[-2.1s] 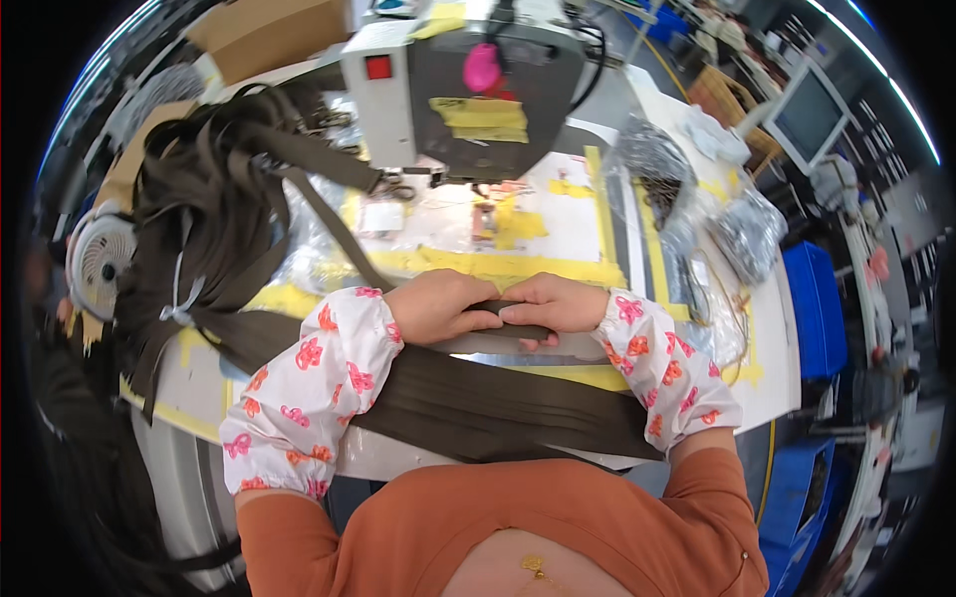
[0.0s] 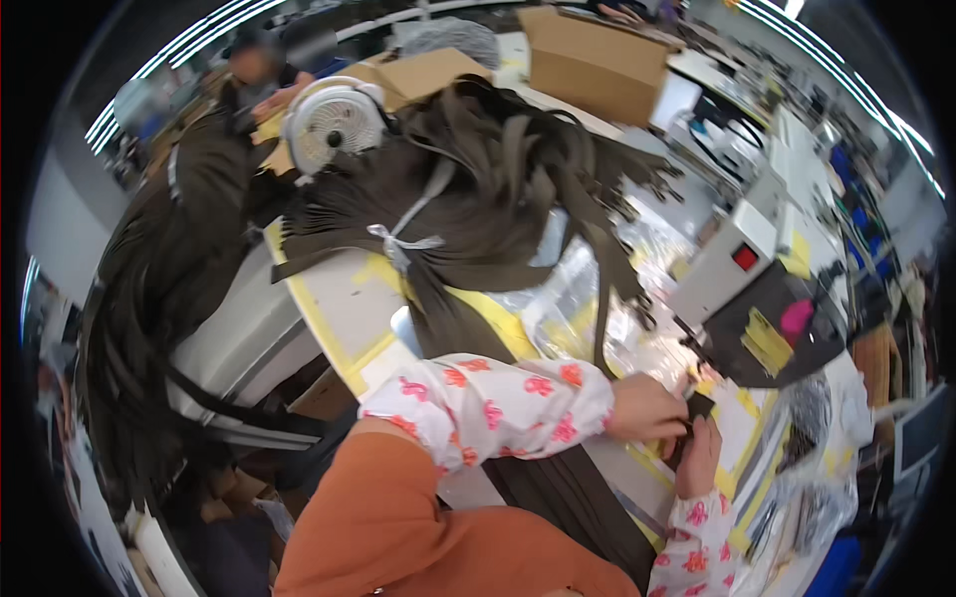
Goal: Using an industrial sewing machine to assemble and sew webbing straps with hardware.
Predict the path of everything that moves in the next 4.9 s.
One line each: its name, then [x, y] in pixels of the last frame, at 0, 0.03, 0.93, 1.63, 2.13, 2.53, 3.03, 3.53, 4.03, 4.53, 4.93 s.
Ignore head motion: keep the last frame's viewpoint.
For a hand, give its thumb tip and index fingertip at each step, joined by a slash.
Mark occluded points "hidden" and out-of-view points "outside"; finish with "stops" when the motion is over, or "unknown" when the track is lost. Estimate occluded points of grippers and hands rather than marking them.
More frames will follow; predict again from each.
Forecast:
olive webbing strap with metal hardware: [602, 331] [595, 333] [602, 339] [605, 339] [610, 331] [626, 348] [654, 339] [639, 354] [617, 369] [609, 367] [623, 339]
left hand: [675, 426]/[668, 413] [673, 425]/[663, 413] [666, 413]/[672, 406] [668, 417]/[655, 417] [677, 417]/[685, 406] [673, 398]/[686, 384] [667, 386]/[672, 382] [666, 398]/[682, 386] [661, 401]/[677, 388] [661, 408]/[678, 386] [665, 419]/[686, 415]
right hand: [699, 413]/[680, 419] [699, 416]/[680, 421] [682, 412]/[660, 428] [678, 418]/[670, 427] [689, 409]/[676, 417] [698, 399]/[680, 404] [692, 394]/[708, 384] [690, 401]/[705, 380] [691, 403]/[704, 380] [686, 402]/[693, 388] [682, 412]/[688, 394]

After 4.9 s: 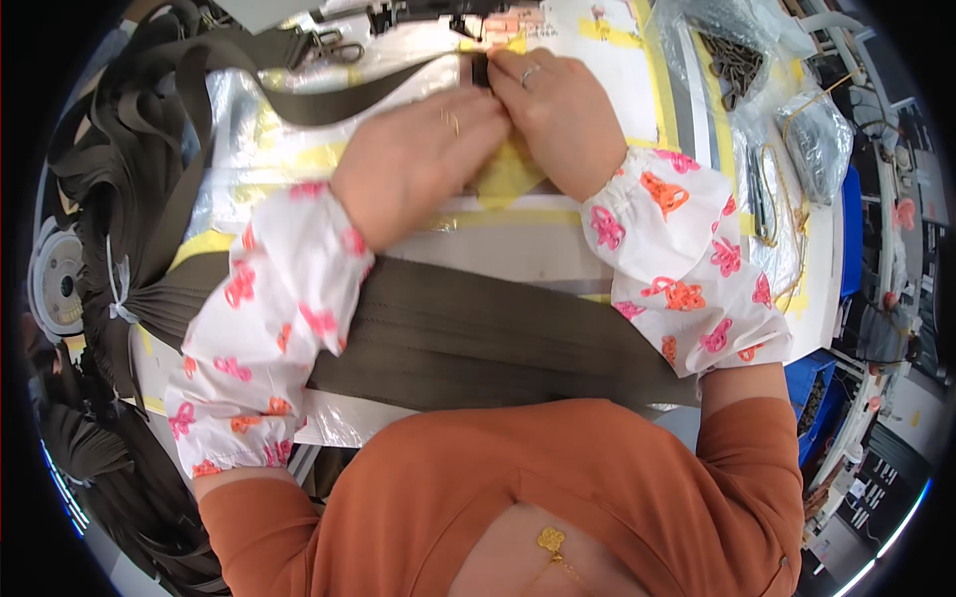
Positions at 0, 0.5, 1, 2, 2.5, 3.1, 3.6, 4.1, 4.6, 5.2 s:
olive webbing strap with metal hardware: [336, 104] [271, 48] [299, 65] [305, 67] [313, 60] [320, 53] [318, 65] [312, 66] [318, 56] [225, 25]
left hand: [476, 144]/[503, 114] [426, 103]/[455, 79] [432, 110]/[466, 87] [441, 98]/[460, 82] [435, 85]/[453, 70] [430, 71]/[453, 58] [447, 108]/[463, 88] [437, 112]/[444, 100] [412, 89]/[439, 68] [208, 17]/[201, 37]
right hand: [513, 107]/[500, 79] [515, 108]/[495, 75] [517, 109]/[499, 81] [519, 106]/[506, 85] [521, 92]/[508, 75] [520, 80]/[503, 61] [511, 108]/[502, 84] [511, 106]/[502, 86] [517, 84]/[497, 63] [509, 78]/[498, 63]

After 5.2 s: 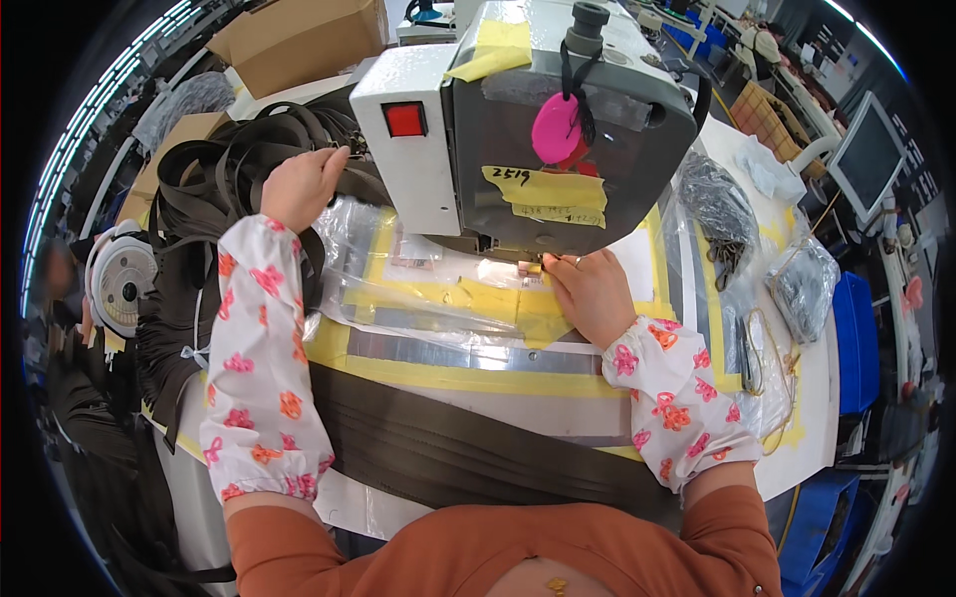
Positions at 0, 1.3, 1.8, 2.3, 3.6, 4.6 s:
olive webbing strap with metal hardware: [363, 182] [386, 205] [386, 205] hidden hidden hidden
olive webbing strap with metal hardware: hidden [457, 435] [497, 426] [457, 355] [413, 268] [419, 281]
metal snap hook: hidden hidden hidden hidden [661, 292] [559, 312]
left hand: [341, 157]/[328, 169] [466, 449]/[457, 414] [468, 428]/[458, 422] [415, 280]/[411, 247] [537, 359]/[525, 348] [531, 332]/[518, 328]
right hand: [557, 280]/[550, 266] [487, 464]/[486, 427] [521, 438]/[519, 414] [516, 381]/[526, 389] [665, 268]/[672, 268] [543, 314]/[549, 292]

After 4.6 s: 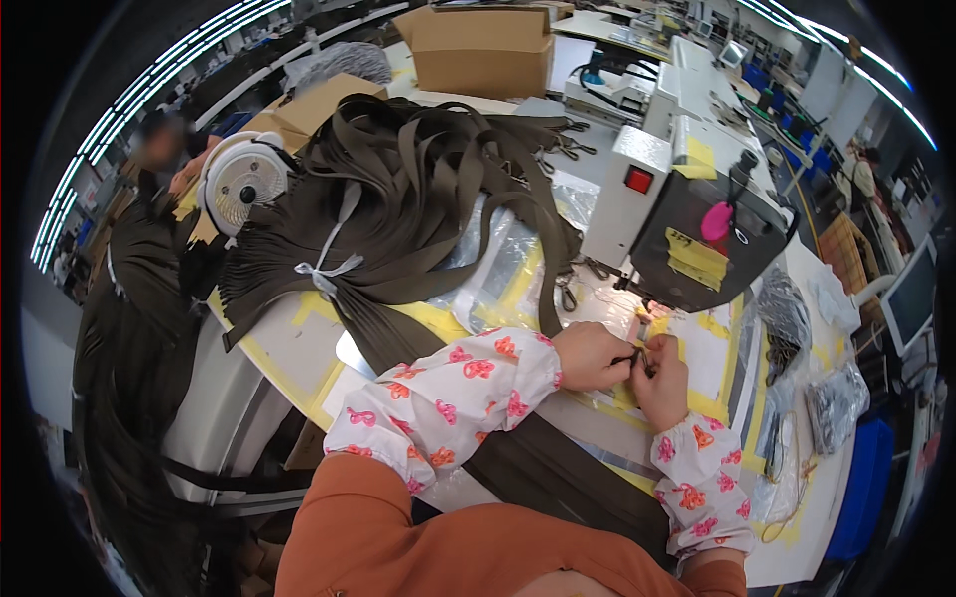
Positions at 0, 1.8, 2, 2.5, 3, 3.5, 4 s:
olive webbing strap with metal hardware: [548, 298] [562, 302] [562, 295] [564, 304] [560, 296] [565, 297] [563, 353]
metal snap hook: [647, 361] hidden hidden hidden [628, 406] stops
left hand: [625, 368]/[613, 363] [602, 369]/[629, 347] [610, 360]/[616, 349] [626, 360]/[618, 360] [625, 361]/[617, 363] [621, 364]/[609, 365] [591, 419]/[603, 422]
right hand: [634, 359]/[645, 343] [637, 352]/[615, 365] [632, 352]/[617, 364] [642, 356]/[631, 369] stops

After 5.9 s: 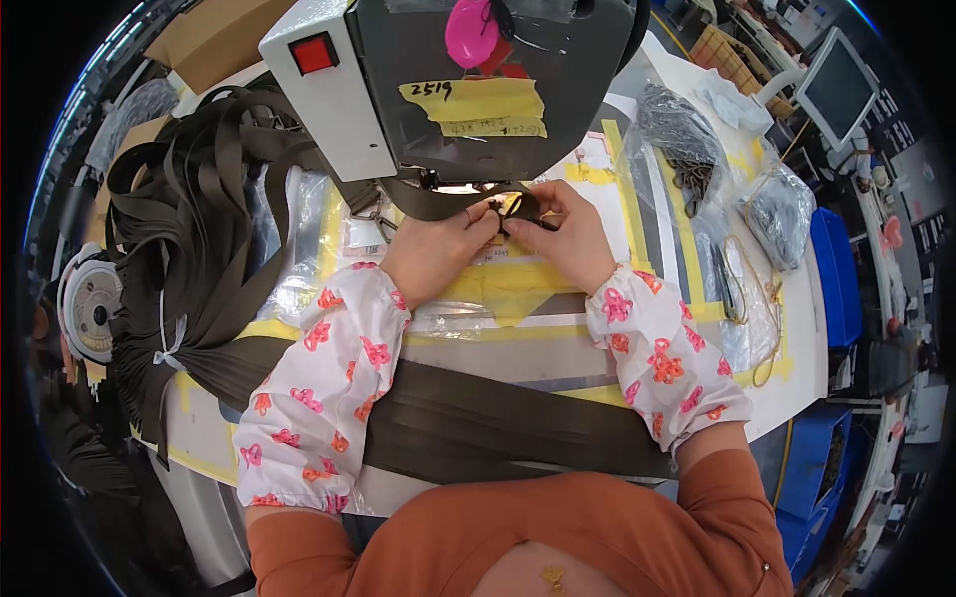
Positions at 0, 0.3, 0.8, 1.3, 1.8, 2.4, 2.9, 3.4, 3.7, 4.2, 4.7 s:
olive webbing strap with metal hardware: [430, 204] [425, 219] [424, 222] [427, 219] [448, 229] [440, 225] [430, 221] [387, 201] [396, 205] [386, 205] [388, 201]
left hand: [482, 237]/[481, 227] [483, 243]/[494, 226] [488, 249]/[497, 227] [485, 250]/[496, 229] [489, 253]/[508, 215] [504, 259]/[512, 226] [487, 271]/[499, 247] [470, 242]/[484, 225] [468, 248]/[489, 231] [464, 240]/[482, 220] [460, 237]/[478, 216]
right hand: [508, 230]/[524, 199] [514, 234]/[518, 199] [522, 237]/[518, 198] [516, 226]/[516, 201] [525, 244]/[527, 209] [533, 235]/[520, 203] [524, 249]/[511, 219] [523, 246]/[510, 222] stops

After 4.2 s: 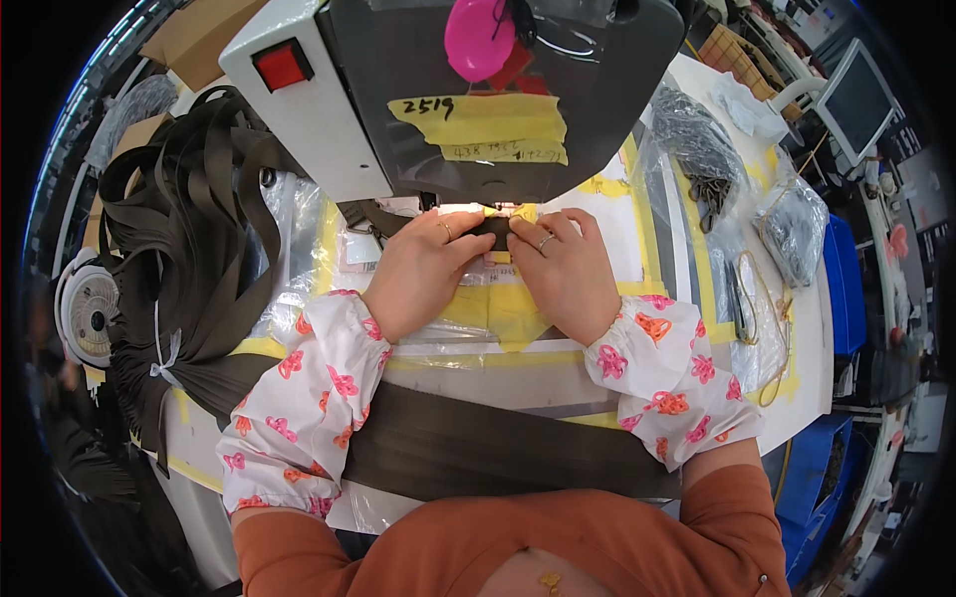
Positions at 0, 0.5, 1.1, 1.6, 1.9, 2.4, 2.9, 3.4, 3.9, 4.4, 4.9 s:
olive webbing strap with metal hardware: [382, 218] [385, 214] [385, 201] [392, 204] [390, 218] [391, 215] [380, 205] [299, 146] [369, 195] [383, 219] [385, 230]
metal snap hook: hidden hidden hidden hidden hidden hidden hidden hidden [515, 232] [500, 290] [504, 275]
left hand: [466, 256]/[486, 234] [462, 252]/[481, 230] [461, 220]/[480, 211] [454, 232]/[475, 218] [471, 261]/[482, 244] [466, 257]/[471, 247] [442, 240]/[471, 222] [440, 238]/[468, 220] [478, 247]/[486, 229] [469, 262]/[462, 277] [483, 268]/[471, 287]
right hand: [529, 259]/[520, 241] [532, 256]/[520, 234] [534, 230]/[521, 214] [533, 233]/[518, 215] [525, 254]/[516, 241] [531, 255]/[517, 238] [538, 240]/[514, 218] [538, 229]/[526, 213] [522, 245]/[516, 228] [495, 277]/[493, 282] [479, 292]/[495, 297]

